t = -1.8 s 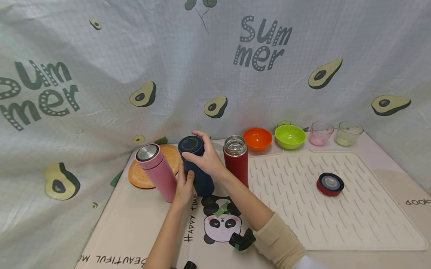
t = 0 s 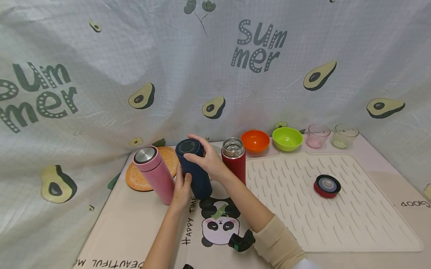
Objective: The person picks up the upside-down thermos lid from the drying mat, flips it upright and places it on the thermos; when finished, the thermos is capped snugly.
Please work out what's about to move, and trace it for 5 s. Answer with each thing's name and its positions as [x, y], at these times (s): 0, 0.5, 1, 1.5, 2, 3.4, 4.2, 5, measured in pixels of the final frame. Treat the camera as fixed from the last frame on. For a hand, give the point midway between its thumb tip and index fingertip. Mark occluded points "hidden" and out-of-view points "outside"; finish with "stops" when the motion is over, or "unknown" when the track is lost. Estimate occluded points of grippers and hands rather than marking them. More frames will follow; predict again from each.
right hand: [185, 145] [184, 145] [183, 147] [186, 145] [187, 143] [186, 146] [202, 166] [288, 175]

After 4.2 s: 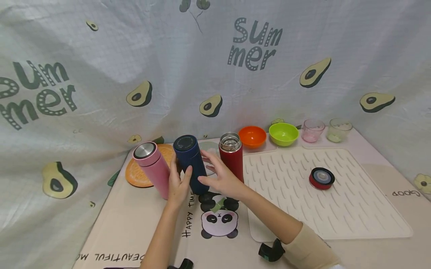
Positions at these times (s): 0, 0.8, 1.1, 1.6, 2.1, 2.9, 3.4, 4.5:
red thermos lid with steel top: [322, 178] [322, 178] [322, 178] [320, 178] [288, 174] [236, 195] [227, 187] [237, 169]
left hand: [181, 158] [177, 158] [173, 159] [185, 162] [219, 178] [234, 191] [226, 185] [222, 178]
right hand: [198, 164] [284, 174] [315, 169] [314, 175] [281, 174] [230, 195] [232, 190] [233, 170]

